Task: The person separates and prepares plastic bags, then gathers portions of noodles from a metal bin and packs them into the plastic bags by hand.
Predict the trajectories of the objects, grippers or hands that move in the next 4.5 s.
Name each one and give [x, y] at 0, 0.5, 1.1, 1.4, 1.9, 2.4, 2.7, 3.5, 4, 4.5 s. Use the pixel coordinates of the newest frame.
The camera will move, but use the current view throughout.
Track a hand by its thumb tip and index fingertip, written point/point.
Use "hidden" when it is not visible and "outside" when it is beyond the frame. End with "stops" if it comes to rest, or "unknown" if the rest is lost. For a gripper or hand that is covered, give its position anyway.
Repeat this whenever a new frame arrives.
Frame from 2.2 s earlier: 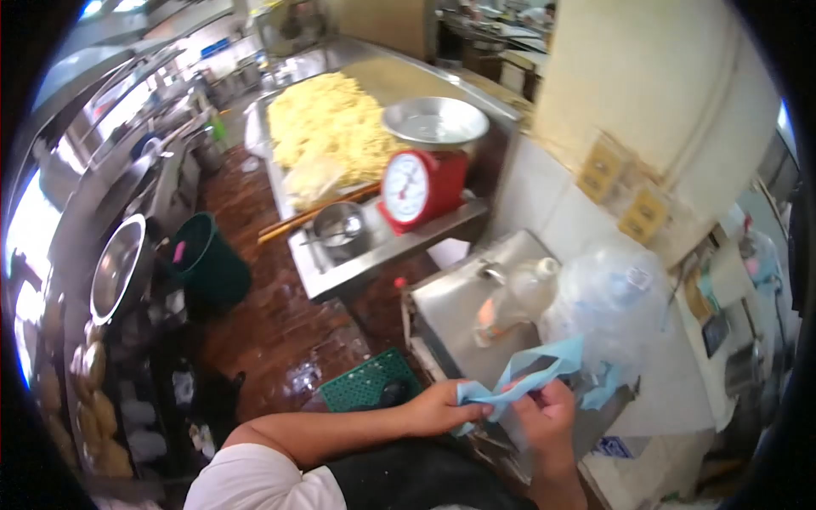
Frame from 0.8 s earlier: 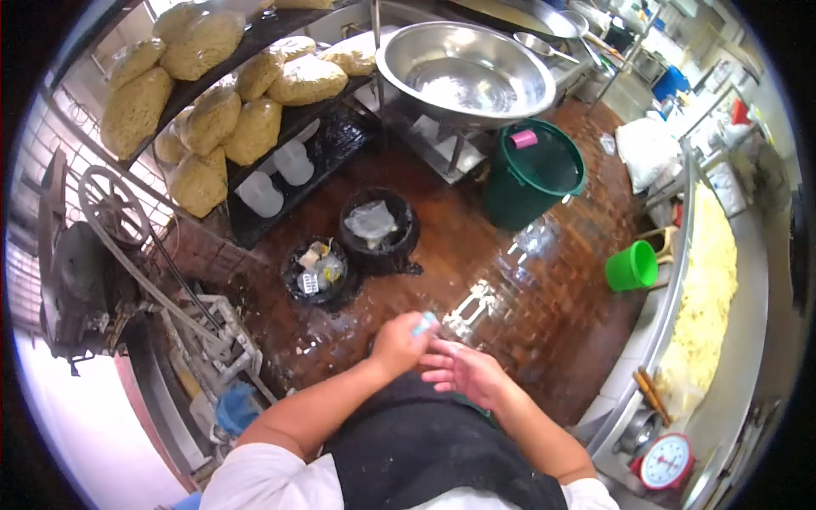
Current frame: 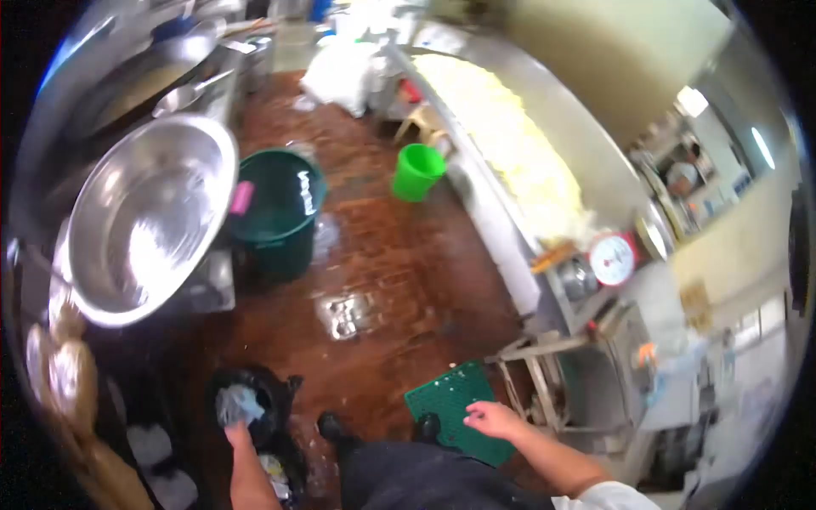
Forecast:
light blue plastic wrapper: [245, 405] [254, 408] [266, 412] [272, 413] [272, 413] hidden hidden hidden hidden hidden
large bundle of clear plastic bags: [676, 370] [676, 370] [676, 355] [672, 355] [705, 329] [727, 232] [681, 141] [463, 8] [424, 4] [405, 1]
left hand: [235, 406]/[223, 408] [369, 383]/[366, 388] [561, 364]/[541, 358] [519, 360]/[500, 354] [450, 356]/[434, 359] [368, 273]/[359, 277] [370, 203]/[363, 206] [334, 68]/[331, 72] outside outside
right hand: [465, 420]/[469, 408] [705, 364]/[715, 369] [689, 337]/[695, 344] [688, 338]/[692, 341] [727, 314]/[732, 317] [760, 219]/[767, 217] [720, 138]/[720, 124] outside outside outside

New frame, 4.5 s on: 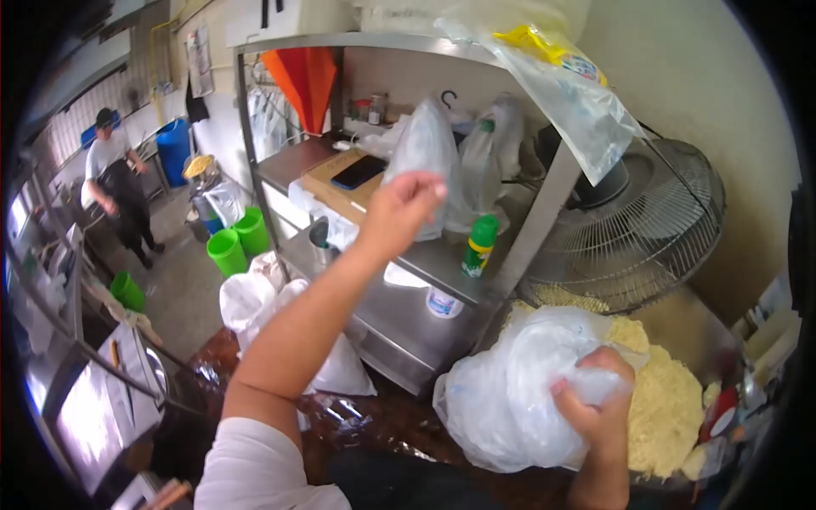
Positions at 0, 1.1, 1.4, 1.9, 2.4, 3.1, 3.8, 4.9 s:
large bundle of clear plastic bags: [520, 389] [479, 353] [489, 360] [489, 367] [522, 388] [525, 413] [491, 340] [460, 199]
smaller bundle of clear plastic bags: [425, 156] [425, 156] [425, 156] [425, 156] [425, 156] [425, 156] [425, 156] [288, 109]
green spray can: [479, 246] [479, 246] [479, 246] [479, 246] [486, 240] [505, 206] stops
bottle wrapped in clear plastic: [479, 176] [483, 175] [489, 155] [478, 170] [474, 163] stops
left hand: [437, 184]/[437, 183] [503, 127]/[492, 110] [490, 102]/[482, 81] [495, 136]/[485, 112] [496, 258]/[489, 226] [516, 211]/[507, 191] [410, 94]/[390, 77] [290, 63]/[289, 64]
right hand: [558, 384]/[580, 376] [490, 344]/[513, 338] [500, 352]/[522, 346] [502, 358]/[524, 355] [535, 381]/[556, 379] [540, 409]/[561, 409] [493, 318]/[519, 314] [460, 133]/[481, 135]

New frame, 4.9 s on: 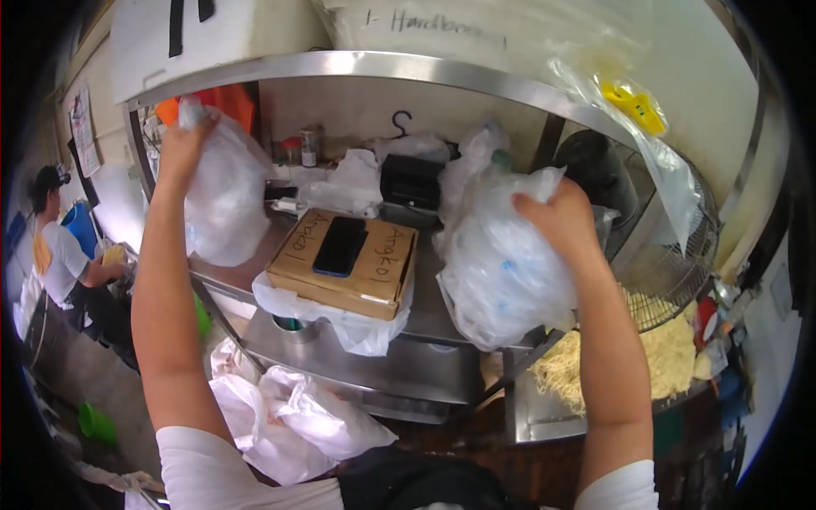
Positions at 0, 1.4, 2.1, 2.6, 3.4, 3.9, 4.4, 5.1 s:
large bundle of clear plastic bags: [504, 261] [501, 243] [501, 254] [509, 266] [509, 266] [509, 266] hidden hidden
single clear plastic bag: hidden [543, 207] [601, 222] [580, 410] [640, 441] [642, 400] [665, 378] [641, 384]
left hand: [216, 113]/[210, 115] [492, 285]/[451, 189] [496, 249]/[479, 188] [519, 349]/[508, 330] [612, 182]/[586, 179] [586, 187]/[581, 169] [620, 423]/[614, 404] [617, 370]/[613, 363]
right hand: [519, 198]/[530, 191] [580, 217]/[584, 213] [648, 272]/[643, 268] [611, 419]/[609, 416] [664, 434]/[661, 437] [667, 389]/[665, 393] [675, 359]/[672, 361] [660, 370]/[657, 371]

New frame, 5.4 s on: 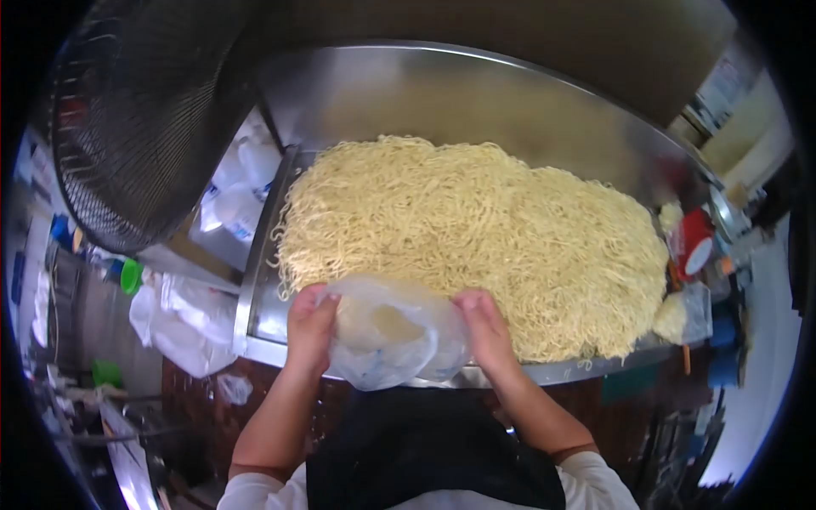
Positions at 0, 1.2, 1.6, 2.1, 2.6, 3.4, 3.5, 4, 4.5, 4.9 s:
single clear plastic bag: [393, 334] [436, 336] [419, 336] [399, 330] [401, 328] [343, 394] [341, 378] [346, 364] [351, 307] [398, 128]
bunch of yellow noodles: hidden hidden hidden hidden [348, 213] [338, 220] [347, 162] outside [442, 280] [552, 287]
left hand: [333, 292]/[335, 286] [401, 305]/[396, 295] [361, 300]/[363, 296] [340, 316]/[339, 309] [333, 310]/[340, 299] [296, 361]/[302, 357] [290, 338]/[294, 335] [289, 313]/[296, 315] [291, 198]/[298, 208] [319, 105]/[340, 106]
right hand: [463, 303]/[455, 303] [448, 288]/[451, 281] [462, 270]/[463, 264] [446, 274]/[442, 268] [435, 278]/[429, 276] [341, 220]/[342, 200] [356, 124]/[355, 105] unknown

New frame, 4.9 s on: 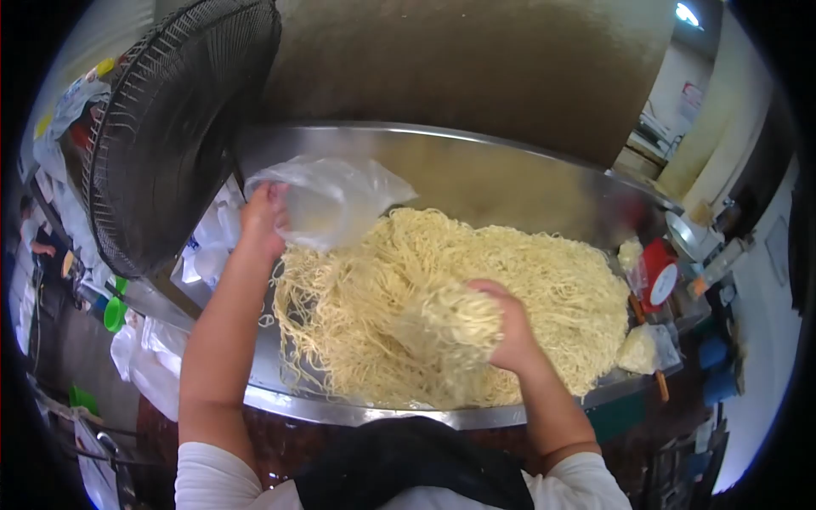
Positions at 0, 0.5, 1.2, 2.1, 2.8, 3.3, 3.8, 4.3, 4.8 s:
single clear plastic bag: [331, 200] [432, 215] [295, 373] [288, 366] [257, 361] [307, 382] [248, 325] [234, 300] [308, 326]
bunch of yellow noodles: [453, 325] [414, 243] [313, 356] [276, 325] [242, 290] [305, 340] [235, 261] [246, 236] [306, 285]
left hand: [271, 181]/[286, 182] [401, 265]/[395, 239] [262, 311]/[270, 300] [205, 297]/[229, 272] [227, 293]/[220, 247] [304, 338]/[296, 323] [211, 209]/[211, 198] [236, 163]/[235, 148] [305, 255]/[299, 242]
right hand: [447, 343]/[454, 299] [394, 220]/[387, 205] [357, 335]/[338, 313] [383, 338]/[385, 315] [304, 323]/[305, 278] [314, 348]/[311, 324] [437, 301]/[433, 291] [394, 288]/[390, 230] [306, 265]/[305, 243]

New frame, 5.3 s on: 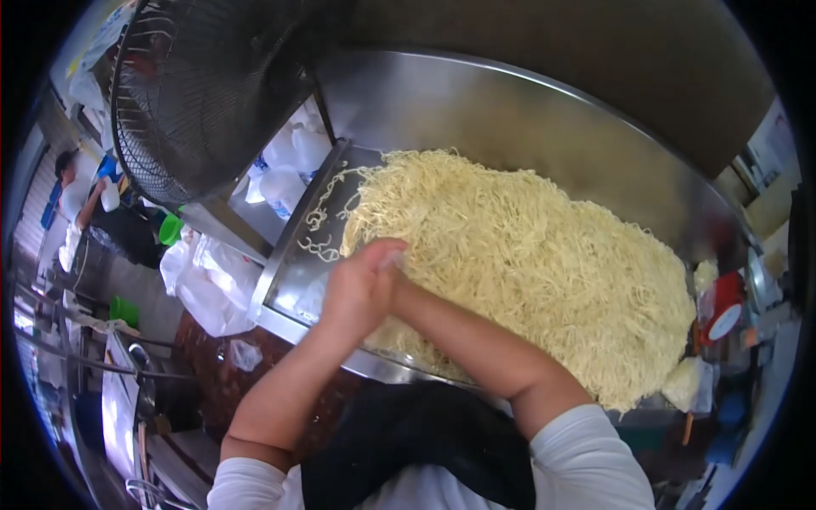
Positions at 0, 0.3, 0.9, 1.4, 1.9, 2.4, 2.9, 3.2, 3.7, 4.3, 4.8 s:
single clear plastic bag: [389, 319] [338, 299] [378, 353] [344, 330] [343, 330] [333, 321] [333, 315] [329, 314] [354, 318] [343, 313] [342, 314]
bunch of yellow noodles: [393, 329] [342, 304] [365, 338] [315, 263] [330, 263] [335, 308] [344, 297] [330, 310] [368, 315] [342, 309] [346, 314]
left hand: [391, 257]/[401, 247] [314, 246]/[324, 243] [386, 307]/[383, 274] [301, 244]/[306, 233] [330, 258]/[337, 244] [312, 322]/[315, 290] [336, 288]/[326, 271] [312, 273]/[309, 262] [371, 309]/[367, 299] [307, 319]/[295, 308] [350, 328]/[344, 295]
right hand: [350, 278]/[346, 268] [365, 262]/[362, 225] [325, 302]/[308, 293] [454, 260]/[457, 249] [548, 249]/[550, 234] [362, 330]/[359, 288] [336, 331]/[328, 321] [353, 311]/[345, 281] [402, 315]/[402, 302] [503, 246]/[507, 221] [358, 320]/[361, 311]

